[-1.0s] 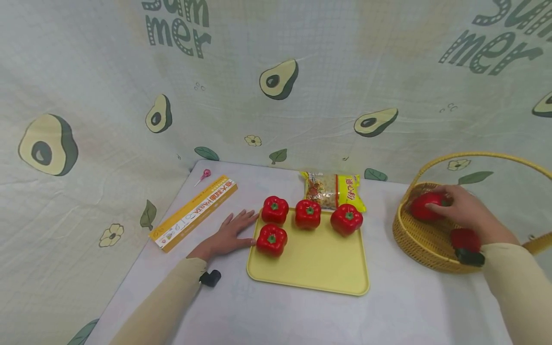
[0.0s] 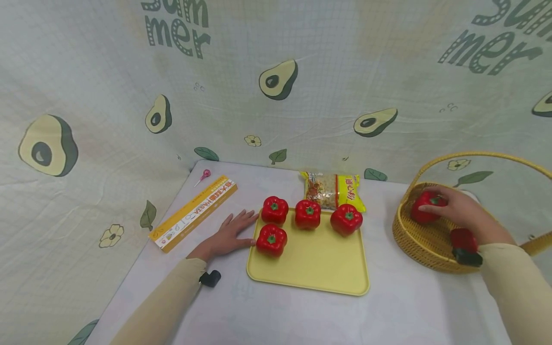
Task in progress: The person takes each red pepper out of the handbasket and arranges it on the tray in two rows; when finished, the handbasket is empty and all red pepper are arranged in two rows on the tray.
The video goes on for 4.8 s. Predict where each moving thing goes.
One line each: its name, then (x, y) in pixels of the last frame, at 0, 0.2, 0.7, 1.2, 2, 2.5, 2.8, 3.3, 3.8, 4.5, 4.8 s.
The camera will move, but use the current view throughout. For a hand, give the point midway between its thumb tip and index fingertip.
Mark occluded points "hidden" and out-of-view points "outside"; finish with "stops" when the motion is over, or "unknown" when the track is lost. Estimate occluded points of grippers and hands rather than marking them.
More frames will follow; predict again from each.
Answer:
red bell pepper: (427, 207) (427, 208) (427, 207) (427, 207) (436, 208) (438, 207) (438, 209) (441, 214) (442, 217) (432, 224) (420, 229)
right hand: (430, 200) (430, 200) (429, 199) (429, 199) (437, 199) (437, 200) (439, 201) (440, 207) (440, 212) (425, 221) (412, 226)

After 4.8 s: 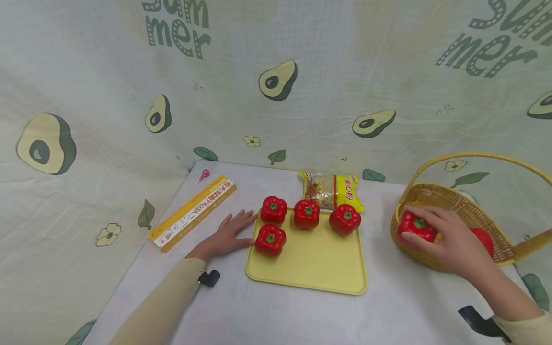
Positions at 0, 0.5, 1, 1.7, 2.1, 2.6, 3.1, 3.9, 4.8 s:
red bell pepper: (417, 229) (402, 234) (385, 239) (358, 244) (342, 245) (327, 245) (313, 246) stops
right hand: (409, 226) (397, 232) (380, 240) (350, 243) (334, 247) (319, 247) (305, 247) (302, 247) (309, 243)

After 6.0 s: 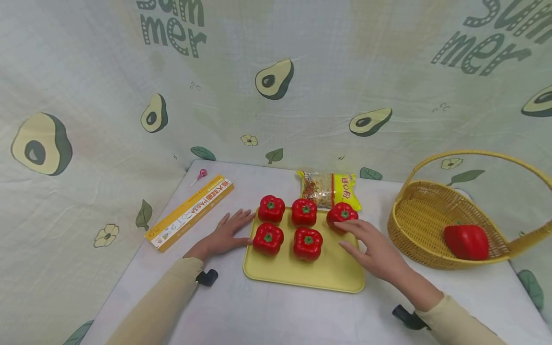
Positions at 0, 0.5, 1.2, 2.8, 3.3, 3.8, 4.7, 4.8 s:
red bell pepper: (467, 242) (467, 242) (467, 242) (467, 242) (455, 234) (445, 226) (427, 211) (427, 211)
right hand: (341, 237) (366, 231) (399, 221) (450, 214) unknown

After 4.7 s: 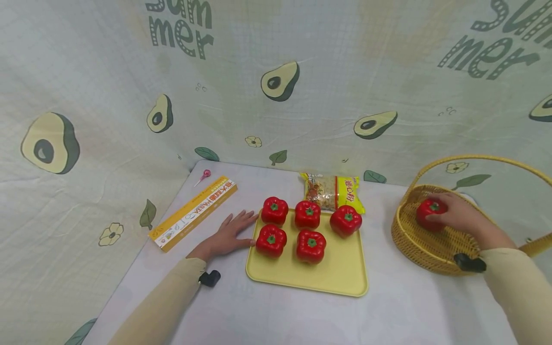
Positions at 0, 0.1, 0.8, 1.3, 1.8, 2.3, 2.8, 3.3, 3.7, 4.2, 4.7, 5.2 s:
red bell pepper: (433, 215) (432, 215) (431, 214) (435, 214) (437, 214) (437, 216) (436, 218) (431, 222) (422, 227) (408, 234) (390, 243) (369, 248)
right hand: (435, 209) (433, 208) (431, 206) (434, 205) (438, 205) (437, 207) (435, 211) (428, 216) (421, 221) (407, 231) (386, 241) (364, 248)

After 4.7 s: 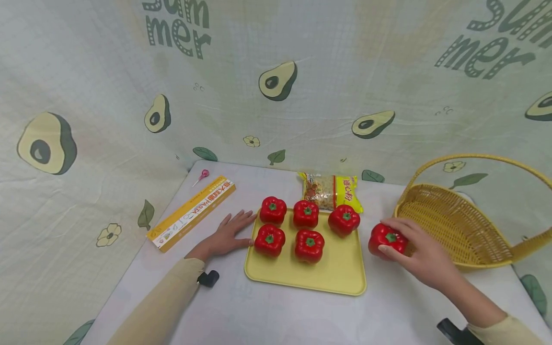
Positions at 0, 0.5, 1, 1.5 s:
red bell pepper: (387, 241) (367, 247) (353, 250) hidden
right hand: (384, 240) (362, 247) (347, 249) unknown

